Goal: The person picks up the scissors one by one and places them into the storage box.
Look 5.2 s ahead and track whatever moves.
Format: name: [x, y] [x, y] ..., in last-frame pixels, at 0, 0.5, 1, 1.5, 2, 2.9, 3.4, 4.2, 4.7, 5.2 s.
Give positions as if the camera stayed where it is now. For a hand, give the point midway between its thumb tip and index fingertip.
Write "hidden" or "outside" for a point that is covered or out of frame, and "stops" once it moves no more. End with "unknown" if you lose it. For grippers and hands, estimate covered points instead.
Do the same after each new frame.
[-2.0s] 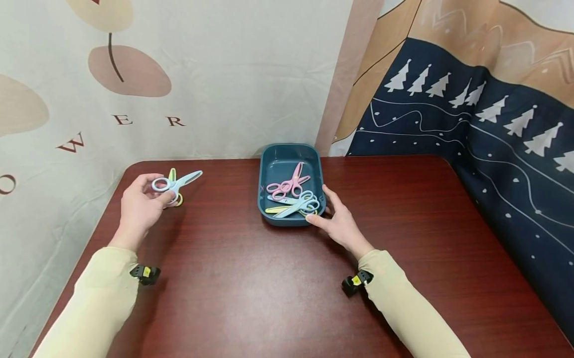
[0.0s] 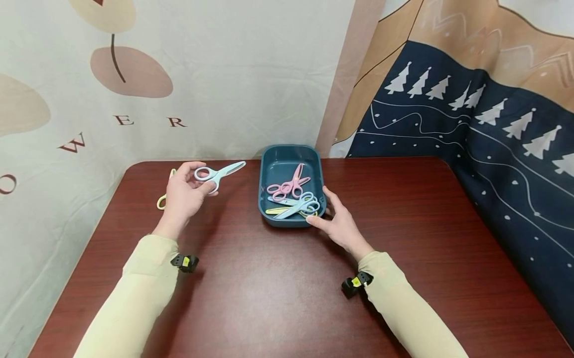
light blue scissors: [218, 175] [226, 171] [236, 167] [248, 164] [258, 164] [274, 164] [279, 165] [281, 165] [283, 169] [288, 176]
left hand: [202, 175] [210, 171] [221, 167] [232, 164] [244, 162] [263, 160] [269, 159] [272, 164] [272, 168] [273, 171]

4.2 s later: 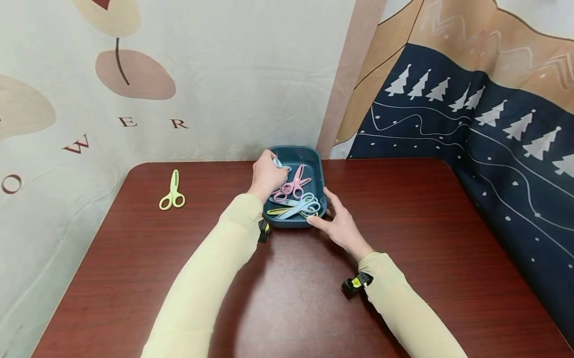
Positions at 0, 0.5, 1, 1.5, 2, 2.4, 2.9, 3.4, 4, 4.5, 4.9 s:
light blue scissors: [282, 166] [284, 170] [288, 177] [291, 180] stops
left hand: [273, 165] [273, 169] [274, 172] [276, 175] [279, 176] [277, 176] [267, 176] [257, 177] [238, 178] [222, 179] [210, 180]

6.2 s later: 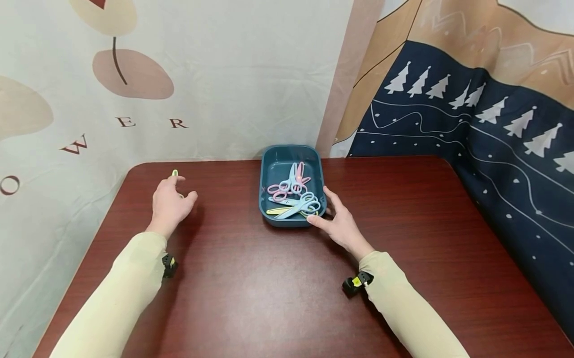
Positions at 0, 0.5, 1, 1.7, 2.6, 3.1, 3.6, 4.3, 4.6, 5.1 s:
lime green scissors: [173, 186] [173, 186] [172, 191] [171, 192] [175, 192] [184, 196] [192, 198] [205, 199] [208, 199] [212, 199]
left hand: [178, 185] [169, 189] [164, 194] [161, 197] [166, 201] [173, 204] [180, 206] [192, 207] [194, 207] [198, 207]

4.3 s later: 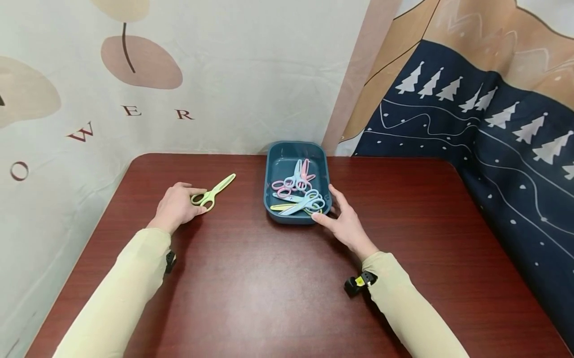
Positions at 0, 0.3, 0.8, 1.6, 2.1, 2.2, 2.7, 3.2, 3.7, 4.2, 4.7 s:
lime green scissors: [213, 193] [215, 193] [219, 194] [221, 194] [222, 195] [222, 195] [223, 194] [224, 191] [227, 186] [233, 180] [240, 176]
left hand: [197, 200] [198, 200] [202, 200] [204, 200] [208, 202] [207, 202] [205, 197] [204, 192] [207, 187] [214, 181] [221, 177]

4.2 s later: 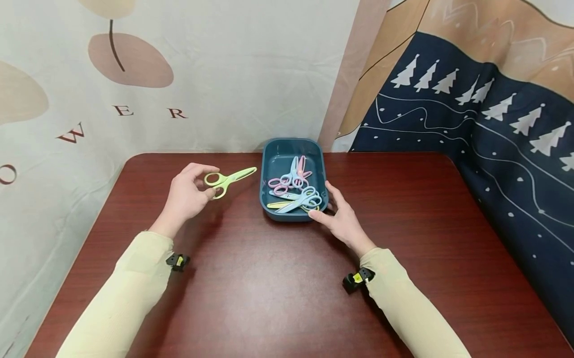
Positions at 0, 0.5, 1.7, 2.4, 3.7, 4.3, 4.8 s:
lime green scissors: [228, 179] [235, 175] [258, 165] [270, 165] [287, 171] [290, 175] [292, 179]
left hand: [209, 181] [216, 176] [239, 166] [252, 164] [269, 166] [274, 170] [276, 175]

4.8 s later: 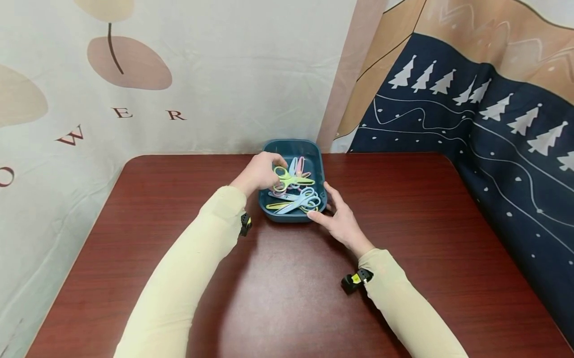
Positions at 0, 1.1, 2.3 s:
lime green scissors: [291, 180] [290, 193] [290, 193]
left hand: [275, 176] [274, 173] [250, 176]

